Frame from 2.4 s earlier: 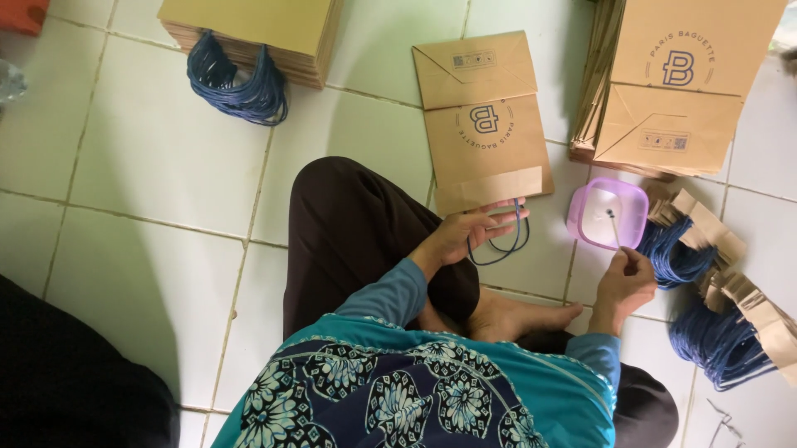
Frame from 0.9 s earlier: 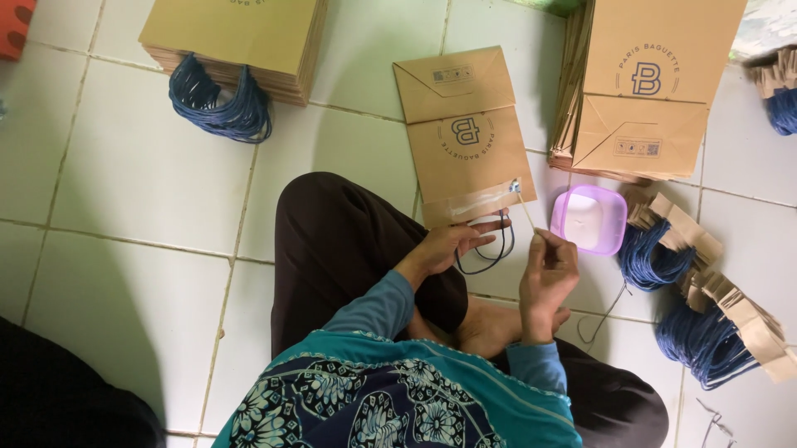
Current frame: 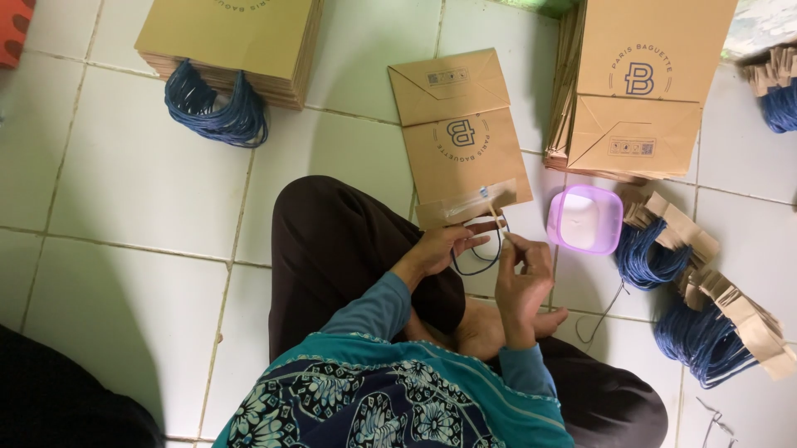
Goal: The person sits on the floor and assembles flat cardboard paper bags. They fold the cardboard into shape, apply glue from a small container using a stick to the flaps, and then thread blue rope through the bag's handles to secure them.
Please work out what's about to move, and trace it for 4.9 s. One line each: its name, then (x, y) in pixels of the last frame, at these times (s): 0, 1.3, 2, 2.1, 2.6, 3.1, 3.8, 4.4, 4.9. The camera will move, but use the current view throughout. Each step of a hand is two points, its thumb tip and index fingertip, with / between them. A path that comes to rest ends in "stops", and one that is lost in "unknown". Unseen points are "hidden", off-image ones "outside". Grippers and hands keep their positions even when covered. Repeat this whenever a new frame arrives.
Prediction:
thin wooden glue stick with blue tip: (496, 215) (519, 221) (465, 227) (448, 231) (450, 227) (468, 221) (455, 224) stops
left hand: (478, 234)/(487, 200) (477, 235)/(487, 197) (480, 231)/(480, 200) (479, 227)/(485, 214) (474, 225)/(482, 223) (474, 224)/(480, 218) (475, 228)/(478, 225) stops
right hand: (510, 242)/(508, 235) (534, 250)/(531, 240) (483, 253)/(479, 244) (470, 254)/(466, 245) (471, 251)/(465, 243) (494, 246)/(487, 237) (477, 243)/(473, 234) (488, 241)/(479, 232) (490, 242)/(481, 232)

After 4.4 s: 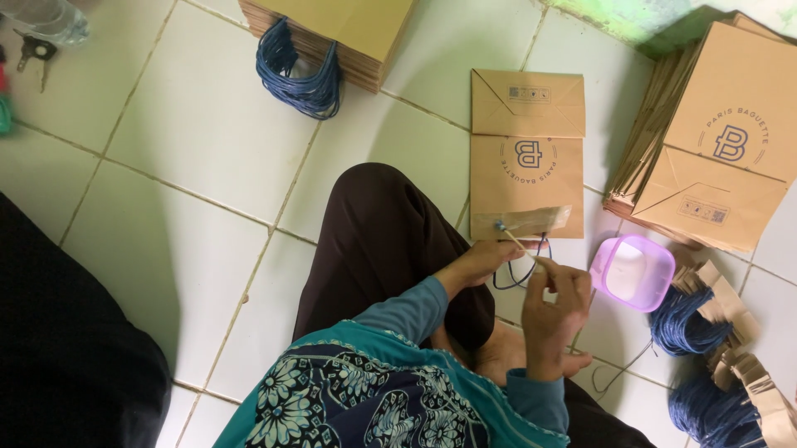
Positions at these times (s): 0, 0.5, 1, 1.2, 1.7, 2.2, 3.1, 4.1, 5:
thin wooden glue stick with blue tip: (518, 245) (518, 247) (504, 249) (541, 248) (514, 240) (518, 241) (561, 250) (565, 248) (584, 248)
left hand: (527, 244)/(523, 244) (523, 252)/(526, 245) (523, 254)/(528, 240) (525, 250)/(533, 230) (524, 256)/(529, 242) (520, 257)/(530, 242) (520, 250)/(536, 224) (520, 250)/(540, 220) (522, 252)/(543, 222)
right hand: (546, 270)/(540, 259) (546, 271)/(541, 259) (529, 269)/(524, 260) (565, 272)/(559, 263) (535, 262)/(532, 254) (537, 266)/(534, 257) (577, 277)/(573, 266) (583, 274)/(580, 268) (600, 275)/(599, 267)

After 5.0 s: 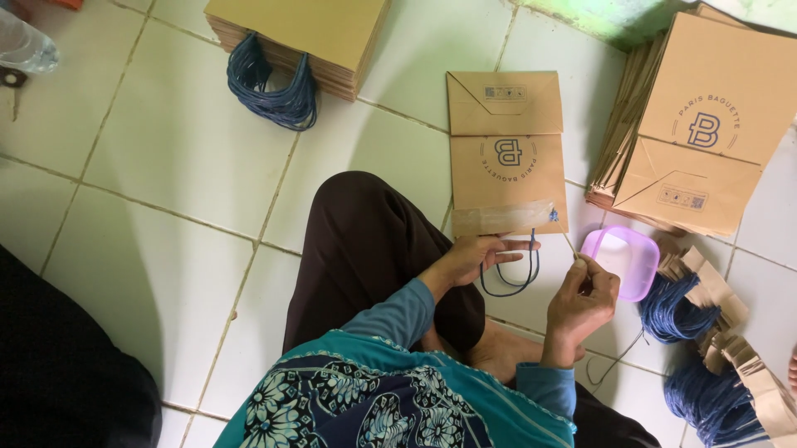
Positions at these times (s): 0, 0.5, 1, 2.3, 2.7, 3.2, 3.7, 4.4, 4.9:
thin wooden glue stick with blue tip: (567, 240) (565, 234) (526, 244) (522, 242) (489, 246) (483, 238) (484, 240) (507, 244) (530, 247)
left hand: (506, 248)/(525, 217) (507, 247)/(526, 216) (504, 242)/(524, 227) (509, 243)/(523, 235) (506, 252)/(524, 240) (514, 250)/(512, 248) (510, 247)/(509, 243) (504, 247)/(513, 240) (503, 251)/(515, 222)
right hand: (584, 265)/(583, 258) (581, 261)/(580, 253) (540, 267)/(541, 259) (538, 268)/(540, 258) (513, 267)/(511, 256) (509, 254)/(504, 250) (512, 254)/(504, 252) (533, 259)/(531, 255) (548, 262)/(551, 258)

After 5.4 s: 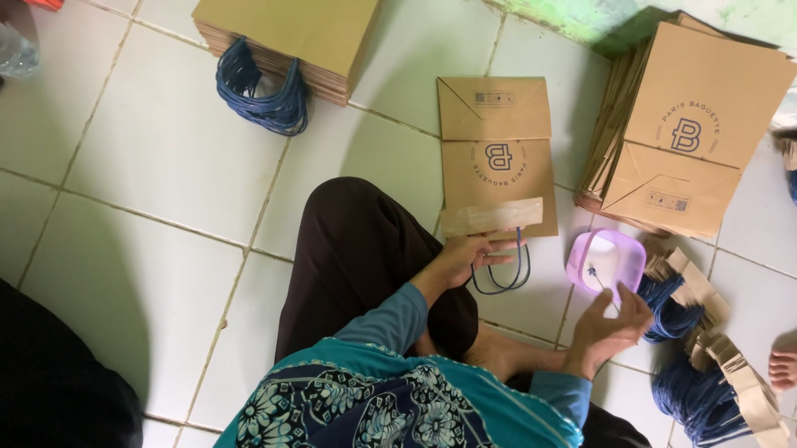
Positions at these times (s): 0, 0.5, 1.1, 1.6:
blue rope handle with brown paper strip: (492, 218) (484, 220) (654, 251) (535, 225)
flat brown Paris Baguette paper bag: (497, 158) (497, 158) (502, 158) (492, 140)
left hand: (493, 249)/(510, 219) (478, 230)/(471, 212) (492, 238)/(498, 221) (461, 216)/(476, 195)
right hand: (610, 295)/(619, 285) (501, 263)/(512, 251) (639, 297)/(640, 291) (547, 268)/(549, 262)

